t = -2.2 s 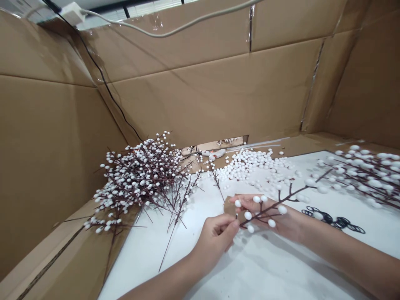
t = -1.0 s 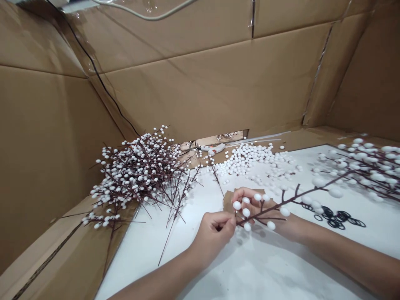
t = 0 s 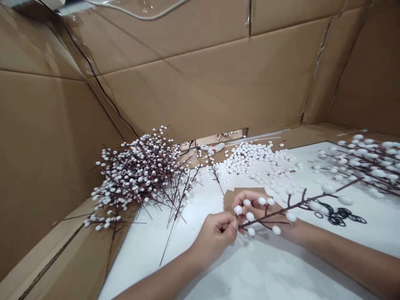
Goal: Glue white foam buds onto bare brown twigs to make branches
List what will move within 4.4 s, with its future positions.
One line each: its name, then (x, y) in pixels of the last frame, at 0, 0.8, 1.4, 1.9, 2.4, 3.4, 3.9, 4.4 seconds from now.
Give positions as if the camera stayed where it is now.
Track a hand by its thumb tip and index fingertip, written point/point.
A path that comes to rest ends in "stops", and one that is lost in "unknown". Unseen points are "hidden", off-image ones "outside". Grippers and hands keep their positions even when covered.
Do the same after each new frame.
brown twig with white buds: (284, 210) (291, 216) (291, 216) (292, 219) (292, 219) (294, 219) (287, 212) (291, 216)
white foam bud: (238, 209) (240, 214) (241, 214) stops
left hand: (240, 218)/(238, 236) (242, 222)/(242, 240) (240, 221)/(242, 243) (242, 222)/(243, 242) (241, 220)/(244, 241) (243, 224)/(233, 245) (240, 221)/(240, 240) (240, 222)/(234, 246)

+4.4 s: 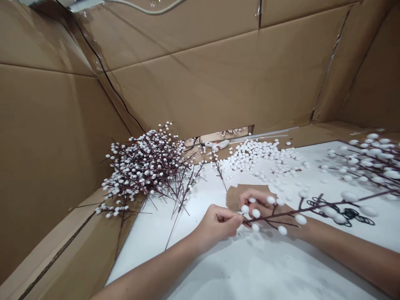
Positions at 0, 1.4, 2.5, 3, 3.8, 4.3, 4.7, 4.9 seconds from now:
brown twig with white buds: (294, 212) (283, 202) (292, 218) (284, 205) (252, 198) (233, 188) (231, 190) (235, 197)
left hand: (242, 216)/(235, 239) (240, 211)/(244, 229) (244, 216)/(233, 239) (241, 212)/(245, 228) (261, 212)/(254, 190) (243, 181)/(233, 180) (239, 180)/(231, 186) (246, 187)/(237, 194)

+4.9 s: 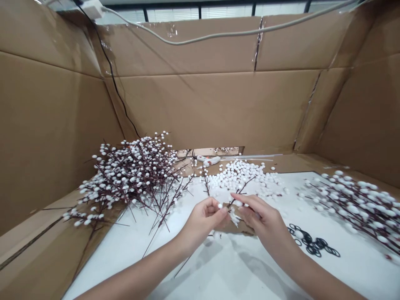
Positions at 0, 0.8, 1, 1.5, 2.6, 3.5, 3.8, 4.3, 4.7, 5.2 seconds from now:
brown twig with white buds: (219, 217) (223, 222) (223, 221) (223, 224) (222, 227) (225, 229) (225, 229) (225, 227) (224, 227) (228, 223)
white foam bud: (238, 203) (239, 206) (240, 207) (239, 207) (240, 210) (240, 214) (241, 215) (241, 217) (240, 218) (243, 219)
left hand: (230, 207)/(221, 213) (235, 215)/(223, 217) (235, 215)/(222, 217) (235, 217)/(224, 220) (237, 216)/(227, 219) (238, 218)/(228, 228) (238, 219)/(229, 228) (239, 219)/(228, 225) (239, 218)/(226, 225) (236, 216)/(231, 225)
right hand: (241, 206)/(229, 197) (246, 207)/(237, 200) (245, 207)/(238, 208) (243, 207)/(236, 207) (243, 208)/(237, 210) (245, 213)/(238, 214) (246, 214)/(238, 214) (246, 214)/(239, 216) (244, 216)/(239, 218) (245, 217)/(243, 218)

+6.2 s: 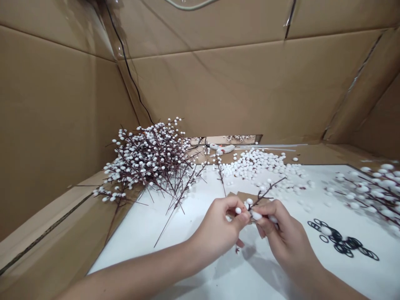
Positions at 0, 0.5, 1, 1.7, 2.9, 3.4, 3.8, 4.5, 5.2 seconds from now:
brown twig with white buds: (245, 216) (244, 217) (244, 219) (241, 220) (233, 227) (246, 234) (246, 234) (250, 236) (250, 237)
white foam bud: hidden hidden hidden hidden hidden (271, 211) (268, 210) (261, 199) (261, 201)
left hand: (254, 214)/(247, 222) (249, 214)/(248, 223) (249, 216)/(247, 226) (253, 214)/(246, 223) (251, 200)/(250, 206) (251, 205)/(251, 208) (254, 207)/(247, 209) (259, 204)/(255, 214) (264, 207)/(251, 214)
right hand: (260, 216)/(256, 216) (260, 218)/(256, 222) (261, 217)/(257, 225) (259, 219)/(253, 225) (280, 205)/(261, 199) (262, 199)/(265, 187) (266, 190)/(260, 190) (264, 195)/(259, 198) (262, 199)/(256, 204)

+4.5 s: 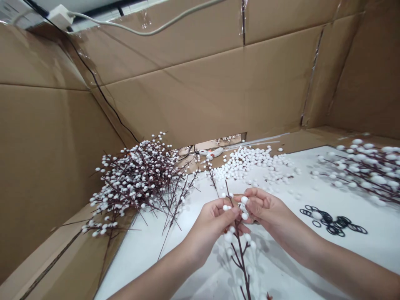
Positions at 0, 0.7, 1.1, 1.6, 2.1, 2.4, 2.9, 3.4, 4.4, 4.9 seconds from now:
brown twig with white buds: (239, 242) (239, 242) (237, 242) (238, 244) (237, 245) (240, 244) (240, 245) (240, 247) (229, 250) (236, 255)
white foam bud: (244, 200) (245, 203) (246, 208) (246, 211) (245, 211) (247, 206) (247, 208) (247, 210) hidden hidden
left hand: (243, 207)/(243, 217) (247, 208)/(239, 218) (251, 213)/(240, 221) (251, 216)/(242, 224) (252, 216)/(242, 223) (249, 211)/(245, 220) (253, 212)/(250, 220) (250, 211)/(248, 220) (243, 204)/(238, 213) (253, 216)/(248, 228)
right hand: (245, 196)/(244, 200) (244, 200)/(243, 206) (244, 207)/(245, 209) (244, 209)/(245, 213) (244, 211)/(246, 213) (247, 204)/(246, 207) (246, 206)/(245, 209) (243, 207)/(245, 209) (253, 206)/(251, 186) (254, 187)/(250, 189)

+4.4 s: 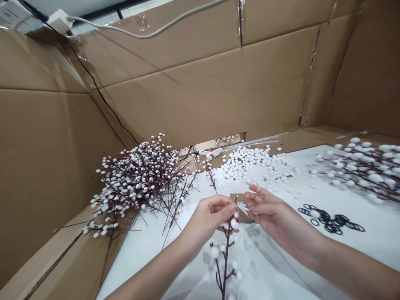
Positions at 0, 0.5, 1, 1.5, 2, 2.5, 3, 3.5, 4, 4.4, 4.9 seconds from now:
brown twig with white buds: (227, 249) (234, 254) (233, 255) (231, 253) (232, 254) (232, 254) (233, 256) (232, 257) (235, 260) stops
white foam bud: hidden (252, 199) (244, 200) (242, 198) (242, 200) (243, 200) (241, 202) (244, 206) (244, 209) (243, 211) (243, 213)
left hand: (241, 204)/(236, 212) (250, 216)/(246, 227) (248, 214)/(251, 226) (245, 210)/(244, 226) (244, 211)/(244, 227) (244, 211)/(246, 227) (244, 213)/(249, 226) (246, 214)/(250, 227) (248, 216)/(253, 230) (248, 218)/(252, 233) (248, 218)/(252, 235)
right hand: (250, 205)/(249, 186) (251, 186)/(248, 189) (247, 191)/(237, 197) (248, 194)/(242, 195) (246, 196)/(241, 199) (246, 196)/(242, 201) (242, 199)/(241, 204) (242, 202)/(245, 212) (241, 204)/(246, 213) (240, 207)/(246, 213) (241, 209)/(248, 216)

